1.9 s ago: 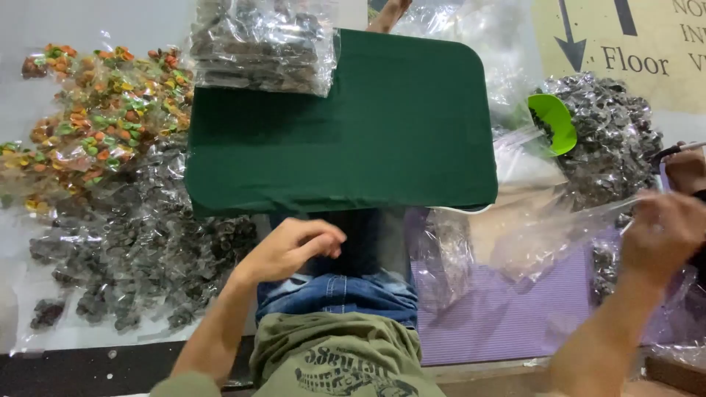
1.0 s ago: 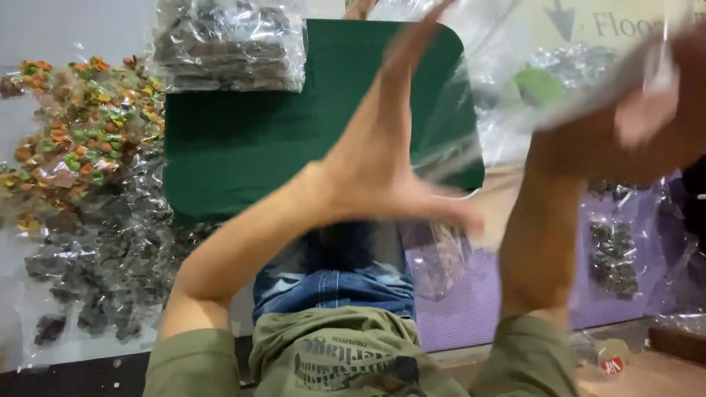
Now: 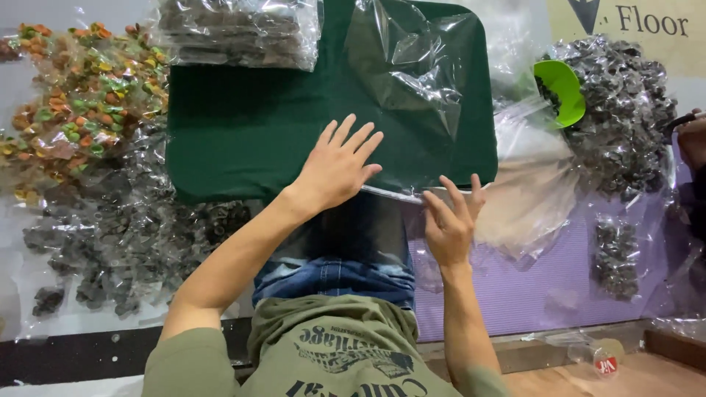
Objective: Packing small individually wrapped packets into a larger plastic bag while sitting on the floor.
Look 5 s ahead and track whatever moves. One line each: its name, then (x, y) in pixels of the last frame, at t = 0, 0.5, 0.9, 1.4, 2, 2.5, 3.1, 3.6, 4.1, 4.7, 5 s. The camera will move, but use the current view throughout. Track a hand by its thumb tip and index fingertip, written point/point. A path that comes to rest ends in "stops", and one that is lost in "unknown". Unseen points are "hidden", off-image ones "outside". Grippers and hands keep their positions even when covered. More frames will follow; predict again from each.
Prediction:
large clear plastic bag: (404, 101) (402, 103) (404, 111) (399, 110) (404, 112) (405, 103) (407, 107) (372, 96) stops
left hand: (374, 166)/(376, 134) (374, 150)/(366, 110) (374, 151)/(365, 110) (397, 105)/(389, 64) (397, 47)/(382, 17) (362, 175)/(374, 152) (378, 162)/(375, 149) (126, 241)/(129, 232) (122, 210)/(120, 198) (152, 190)/(143, 194) (141, 185)/(134, 190)
right hand: (428, 202)/(425, 192) (487, 57)/(500, 46) (480, 34)/(482, 30) (482, 37)/(491, 29) (489, 47)/(485, 37) (453, 132)/(466, 103) (359, 235)/(354, 227) (348, 224)/(341, 218) (337, 226)/(333, 217) stops

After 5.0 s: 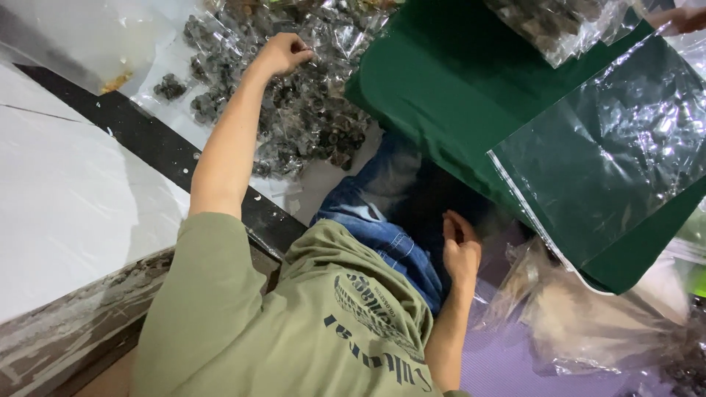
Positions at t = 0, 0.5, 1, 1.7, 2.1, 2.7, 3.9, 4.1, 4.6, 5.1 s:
small wrapped packet of dark snacks: hidden hidden hidden hidden (291, 61) (285, 65) (461, 208) (489, 221) (485, 244) (495, 239)
left hand: (311, 56)/(302, 55) (317, 57)/(316, 42) (324, 69)/(329, 66) (323, 67)/(326, 54) (303, 61)/(305, 35) (296, 51)/(290, 28) (461, 222)/(466, 199) (475, 235)/(485, 225) (491, 244)/(492, 240) (490, 235)/(488, 225)
right hand: (449, 225)/(450, 215) (445, 227)/(448, 217) (446, 224)/(448, 213) (449, 223)/(450, 213) (448, 224)/(450, 214) (448, 223)/(450, 212) (471, 224)/(471, 215) (488, 238)/(481, 231) (493, 250)/(486, 249) (496, 253)/(510, 235)

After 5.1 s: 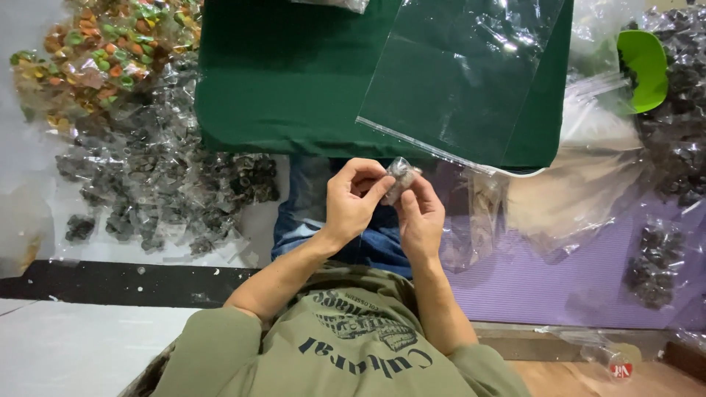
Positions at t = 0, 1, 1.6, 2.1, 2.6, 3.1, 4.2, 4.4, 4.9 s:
large clear plastic bag: (458, 68) (478, 55) (489, 47) (489, 37) (480, 33) (478, 38) (474, 42) stops
small wrapped packet of dark snacks: (399, 180) (427, 133) (445, 124) (461, 90) (448, 56) (446, 51) (436, 34) (437, 31) (446, 24)
left hand: (392, 180)/(384, 173) (411, 125)/(408, 122) (440, 111)/(441, 109) (461, 86)/(467, 80) (457, 82)/(464, 77) (434, 105)/(459, 76) (427, 112)/(454, 78) (431, 116)/(464, 85) (444, 98)/(453, 86)
right hand: (408, 191)/(414, 167) (435, 141)/(438, 133) (453, 133)/(455, 123) (456, 87)/(456, 83) (449, 61)/(448, 49) (435, 59)/(446, 53) (418, 73)/(429, 41) (417, 66)/(429, 30) (426, 54)/(445, 19)

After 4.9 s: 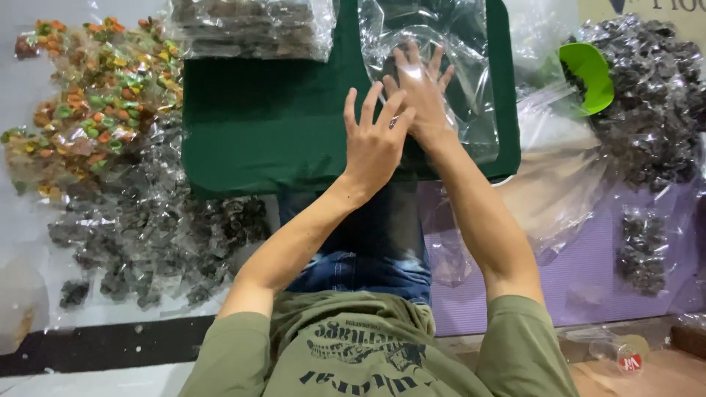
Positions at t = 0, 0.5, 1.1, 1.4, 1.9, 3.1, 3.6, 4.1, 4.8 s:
large clear plastic bag: (428, 71) (432, 72) (437, 68) (432, 78) (435, 72) (438, 82) (443, 95) (442, 89) (435, 94)
small wrapped packet of dark snacks: (399, 55) (409, 51) (413, 40) (412, 44) (407, 37) (393, 28) (396, 28) (378, 17) (378, 17)
left hand: (403, 121)/(409, 110) (418, 119)/(423, 104) (443, 127)/(451, 107) (421, 196)/(425, 183) (449, 192)/(447, 150) (439, 215)/(449, 184) (440, 245)/(440, 220) (408, 48)/(401, 24) (408, 67)/(398, 33)
right hand: (385, 83)/(398, 51) (393, 71)/(403, 48) (400, 55)/(410, 31) (406, 59)/(412, 30) (400, 57)/(406, 31) (385, 50)/(389, 25) (393, 54)/(398, 37) (387, 75)/(396, 37) (402, 253)/(393, 213)

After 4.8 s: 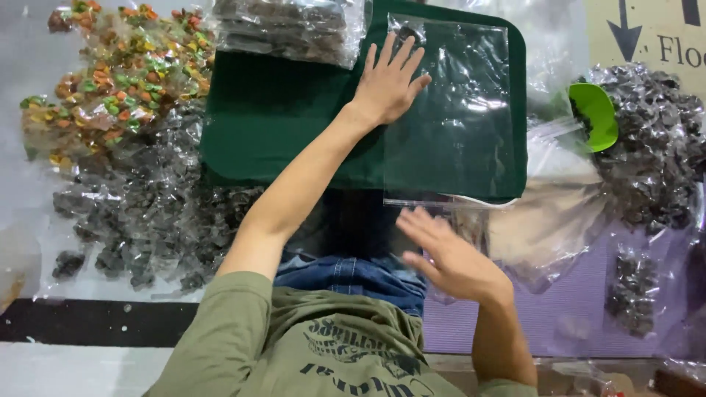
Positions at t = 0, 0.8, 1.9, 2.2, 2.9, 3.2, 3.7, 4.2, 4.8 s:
small wrapped packet of dark snacks: hidden hidden (174, 210) (340, 240) (364, 242) (370, 241) (369, 258) (370, 270) (418, 245)
left hand: (425, 82)/(417, 51) (157, 206)/(151, 199) (181, 195)/(185, 198) (339, 236)/(339, 237) (366, 259)/(366, 238) (361, 258)/(371, 240) (365, 247)/(371, 242) (363, 253)/(367, 254) (404, 211)/(415, 200)
right hand: (408, 257)/(401, 218) (384, 224)/(380, 237) (356, 265)/(350, 262) (345, 251)/(339, 246) (366, 248)/(370, 234) (379, 246)/(376, 238) (380, 251)/(401, 216) (381, 260)/(373, 254) (424, 252)/(432, 241)

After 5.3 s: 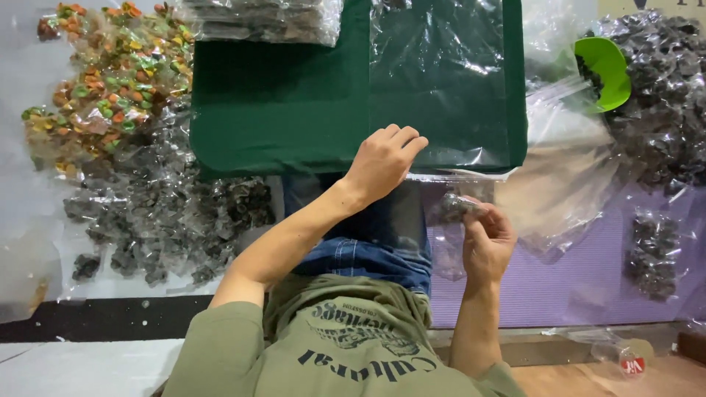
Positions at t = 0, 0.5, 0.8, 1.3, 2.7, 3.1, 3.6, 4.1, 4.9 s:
small wrapped packet of dark snacks: (457, 207) (458, 190) (455, 189) (435, 174) (441, 129) (434, 124) (430, 116) (432, 104) (433, 96)
left hand: (412, 148)/(423, 140) (416, 160)/(413, 154) (417, 156)/(413, 156) (424, 139)/(421, 136) (437, 128)/(443, 120) (436, 146)/(419, 109) (416, 141)/(396, 103) (410, 160)/(413, 122) (406, 166)/(433, 128)
right hand: (466, 214)/(477, 206) (468, 201)/(481, 195) (465, 200)/(476, 194) (446, 185)/(438, 179) (432, 140)/(433, 147) (428, 150)/(428, 124) (427, 139)/(431, 116) (419, 134)/(429, 102) (426, 135)/(428, 105)

